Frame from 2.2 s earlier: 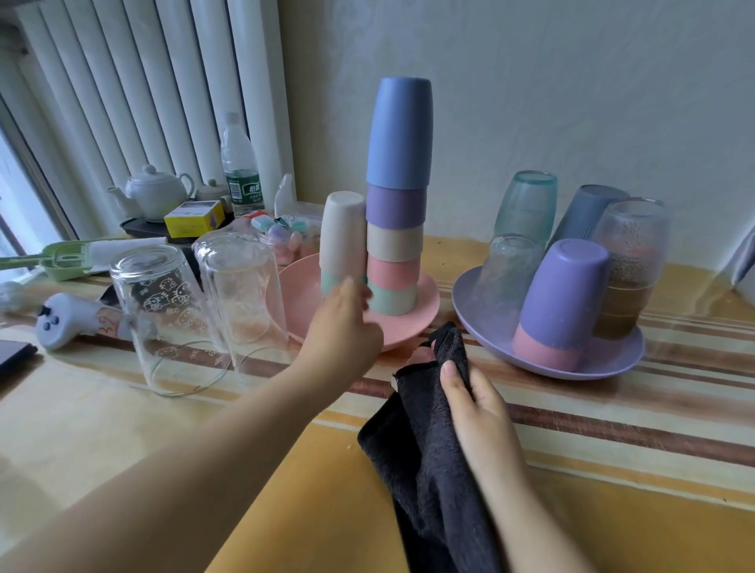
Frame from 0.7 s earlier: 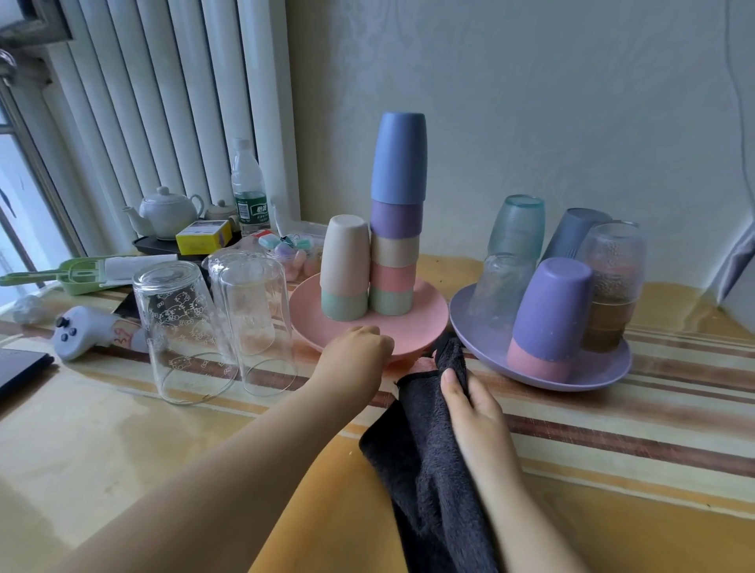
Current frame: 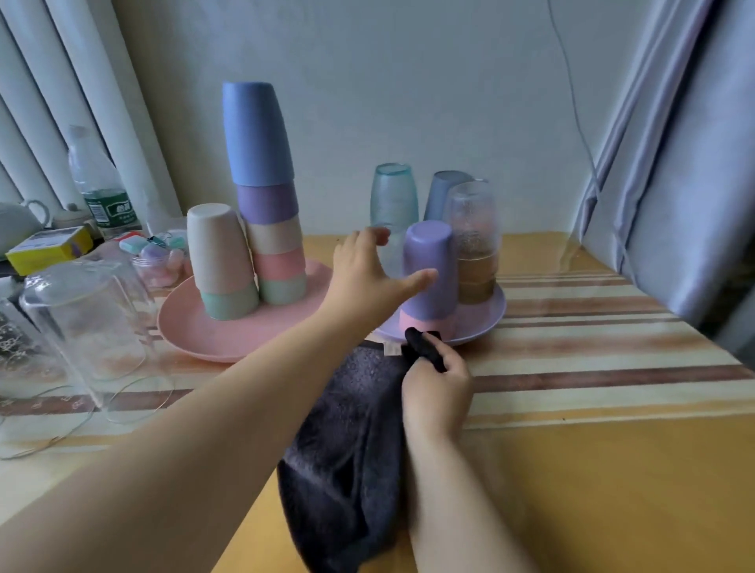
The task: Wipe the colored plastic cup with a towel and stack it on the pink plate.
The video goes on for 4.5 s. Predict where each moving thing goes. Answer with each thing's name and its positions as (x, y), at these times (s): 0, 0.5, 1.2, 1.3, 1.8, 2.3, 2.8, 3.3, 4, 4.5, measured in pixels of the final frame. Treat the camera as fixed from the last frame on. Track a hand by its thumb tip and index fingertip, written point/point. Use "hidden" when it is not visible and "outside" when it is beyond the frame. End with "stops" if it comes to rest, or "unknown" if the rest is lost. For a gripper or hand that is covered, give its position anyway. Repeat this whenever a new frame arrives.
dark gray towel: (344, 449) (353, 460) (349, 464) (348, 464) (350, 464) (347, 463) (343, 461) (349, 466) (352, 460) (355, 463)
purple plastic cup: (429, 267) (438, 249) (425, 264) (423, 263) (431, 258) (417, 254) (391, 254) (396, 230) (398, 231) (386, 224)
pink plastic cup: (425, 323) (425, 323) (425, 323) (425, 323) (428, 319) (431, 317) (429, 313) (422, 307) (428, 298) (423, 295)
left hand: (430, 270)/(388, 233) (460, 251)/(417, 230) (455, 263)/(409, 240) (460, 262)/(409, 238) (473, 263)/(427, 223) (450, 248)/(408, 219) (423, 270)/(371, 239) (437, 262)/(373, 224) (433, 262)/(380, 236) (425, 259)/(364, 230)
right hand: (423, 368)/(420, 332) (421, 371)/(411, 330) (412, 361)/(428, 321) (412, 359)/(431, 320) (417, 363)/(441, 311) (389, 322)/(456, 305) (380, 324)/(441, 295) (380, 325)/(439, 302) (418, 324)/(460, 297) (419, 331)/(444, 311)

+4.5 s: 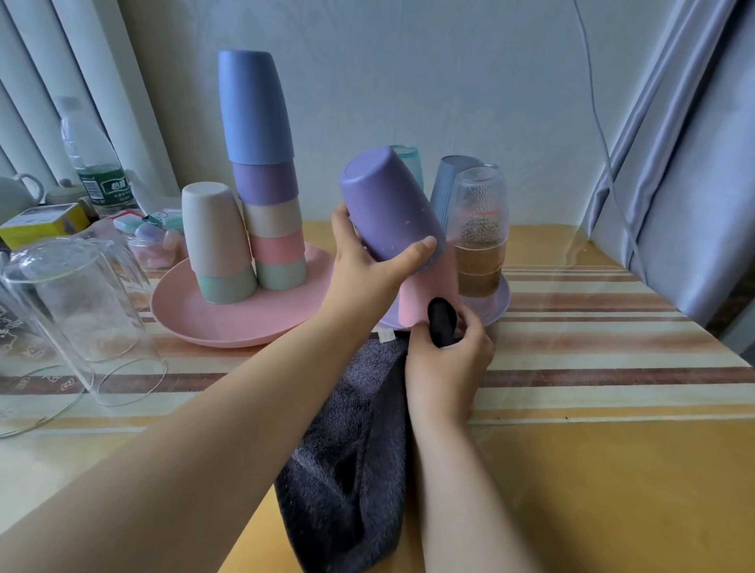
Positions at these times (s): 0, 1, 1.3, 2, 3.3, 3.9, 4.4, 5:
dark gray towel: (352, 455) (298, 470) (312, 462) (282, 465) (330, 456) (279, 451) (320, 456) (268, 455)
purple plastic cup: (392, 210) (284, 339) (277, 321) (262, 309) (289, 346) (263, 317) (279, 353) (255, 321)
left hand: (432, 248)/(369, 216) (299, 383)/(309, 345) (260, 364)/(293, 332) (273, 358)/(268, 312) (272, 386)/(311, 355) (257, 347)/(266, 309) (234, 396)/(290, 340) (272, 373)/(271, 323)
right hand: (422, 323)/(449, 303) (315, 317)/(323, 266) (326, 316)/(314, 299) (293, 334)/(309, 283) (349, 295)/(328, 289) (303, 328)/(316, 283) (336, 312)/(300, 310) (288, 329)/(301, 287)

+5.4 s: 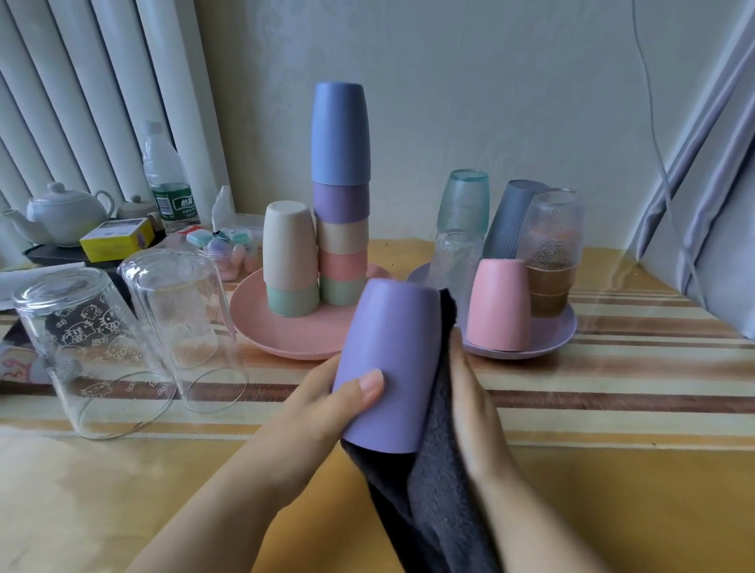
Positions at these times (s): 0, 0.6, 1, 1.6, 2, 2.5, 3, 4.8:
dark gray towel: (431, 467) (385, 464) (441, 478) (393, 467) (418, 463) (397, 472) (401, 463) (419, 492)
purple plastic cup: (389, 364) (349, 332) (391, 389) (366, 345) (377, 358) (296, 278) (277, 154) (286, 214)
pink plastic cup: (499, 305) (499, 305) (499, 305) (499, 305) (499, 305) (499, 305) (499, 305) (510, 278)
left hand: (387, 404)/(408, 366) (373, 363)/(358, 319) (380, 453)/(392, 373) (392, 381)/(376, 342) (387, 397)/(396, 346) (337, 300)/(285, 291) (303, 173)/(256, 158) (535, 298)/(490, 299)
right hand: (424, 325)/(389, 335) (386, 357)/(388, 302) (440, 323)/(409, 322) (403, 338)/(418, 299) (419, 331)/(385, 320) (384, 367)/(374, 342) (397, 368)/(391, 326) (478, 368)/(487, 347)

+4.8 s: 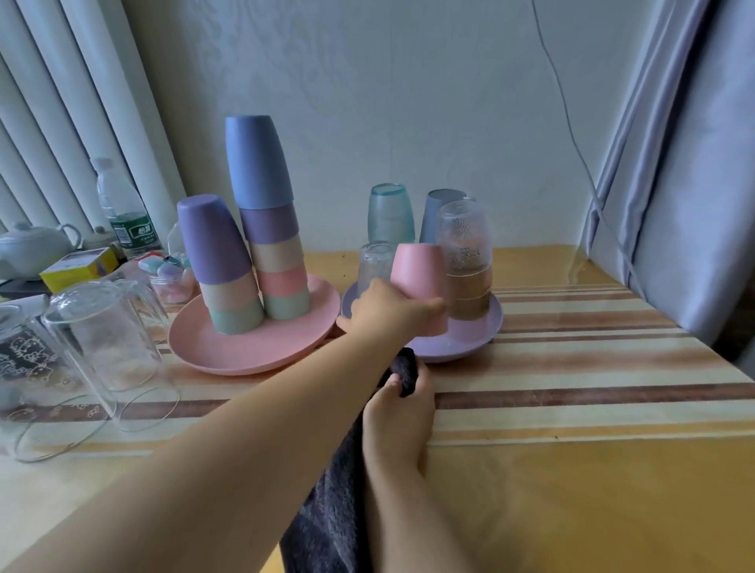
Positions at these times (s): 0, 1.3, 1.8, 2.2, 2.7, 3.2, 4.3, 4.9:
dark gray towel: (336, 496) (273, 452) (290, 465) (319, 464) (275, 460) (325, 468) (311, 475) (328, 475)
pink plastic cup: (419, 287) (255, 346) (270, 364) (280, 370) (262, 340) (278, 385) (271, 396) (266, 406)
left hand: (442, 304)/(409, 307) (217, 350)/(261, 332) (275, 399)/(287, 352) (251, 386)/(303, 366) (228, 336)/(248, 334) (269, 414)/(308, 373) (274, 420)/(294, 358) (253, 427)/(291, 377)
right hand: (398, 374)/(409, 353) (285, 346)/(283, 333) (319, 345)/(330, 308) (333, 345)/(336, 324) (290, 359)/(307, 315) (354, 326)/(358, 297) (330, 331)/(315, 314) (326, 329)/(315, 323)

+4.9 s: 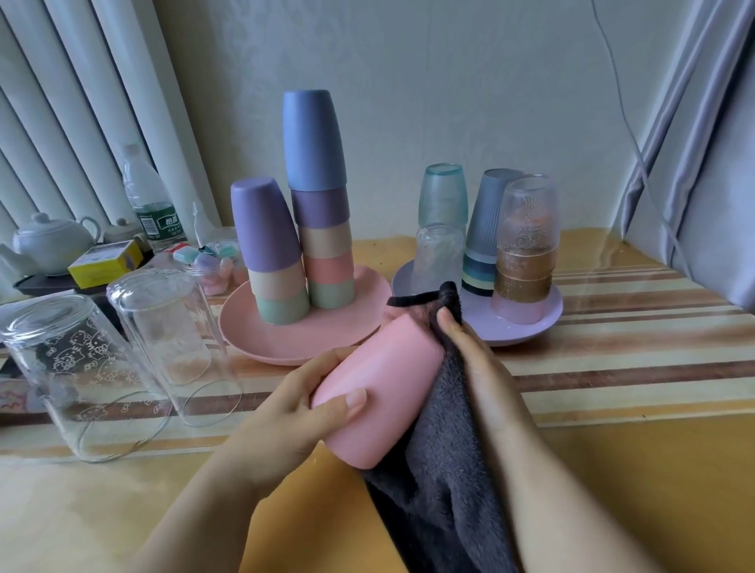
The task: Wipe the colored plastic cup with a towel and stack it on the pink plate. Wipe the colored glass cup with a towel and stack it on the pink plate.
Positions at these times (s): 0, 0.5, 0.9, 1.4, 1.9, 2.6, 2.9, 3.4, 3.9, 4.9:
dark gray towel: (442, 461) (393, 453) (394, 451) (395, 463) (406, 471) (398, 466) (394, 456) (402, 466) (411, 431) (393, 456)
pink plastic cup: (380, 390) (350, 335) (357, 329) (340, 339) (264, 184) (231, 137) (253, 182) stops
clear textured glass cup: (438, 262) (438, 262) (438, 262) (438, 262) (438, 262) (438, 262) (438, 262) (438, 262) (438, 262) (349, 344)
left hand: (378, 412)/(386, 361) (351, 352)/(346, 328) (313, 323)/(347, 316) (348, 369)/(344, 336) (314, 214)/(252, 203) (260, 160)/(231, 158) (281, 201)/(243, 200) (306, 236)/(288, 209) (458, 287)/(407, 266) (374, 376)/(346, 344)
right hand: (423, 309)/(406, 304) (397, 332)/(386, 304) (404, 330)/(390, 310) (386, 345)/(372, 327) (389, 370)/(377, 343) (384, 370)/(375, 343) (384, 373)/(375, 341) (387, 368)/(379, 343) (465, 344)/(471, 320) (382, 336)/(376, 293)

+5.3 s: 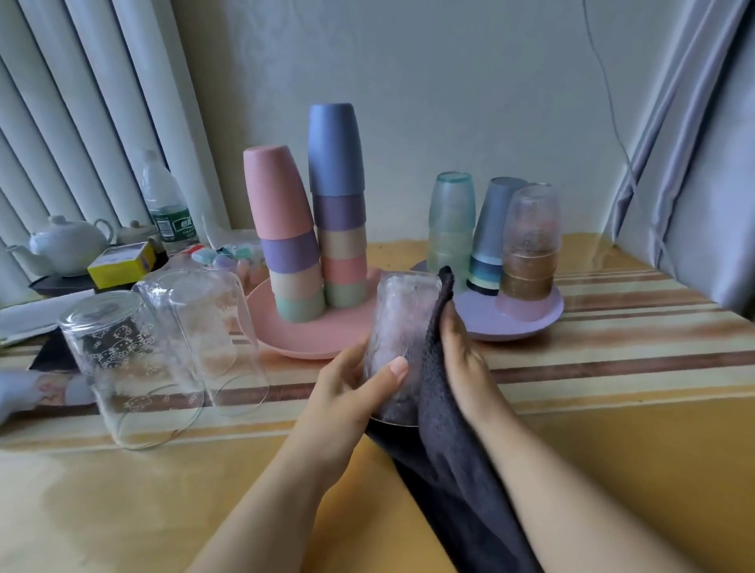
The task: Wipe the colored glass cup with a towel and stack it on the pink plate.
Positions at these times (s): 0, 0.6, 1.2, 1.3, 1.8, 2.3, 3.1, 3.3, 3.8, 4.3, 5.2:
dark gray towel: (448, 443) (429, 426) (468, 439) (463, 432) (425, 439) (459, 434) (459, 435) (452, 438) (436, 440) (418, 442) (451, 436)
clear textured glass cup: (401, 347) (386, 335) (420, 352) (412, 343) (379, 318) (409, 352) (418, 342) (411, 343) (375, 316) (378, 322) (409, 332)
left hand: (406, 367)/(408, 342) (364, 331)/(367, 324) (419, 374)/(419, 338) (398, 364)/(407, 332) (351, 326)/(363, 314) (407, 367)/(414, 339) (426, 376)/(417, 339) (438, 388)/(405, 319) (341, 321)/(370, 315) (403, 367)/(380, 313) (404, 348)/(395, 325)
right hand: (441, 305)/(427, 279) (390, 315)/(383, 296) (470, 299)/(447, 286) (454, 308)/(416, 310) (406, 332)/(399, 287) (453, 299)/(435, 278) (457, 300)/(437, 281) (455, 301)/(440, 284) unknown

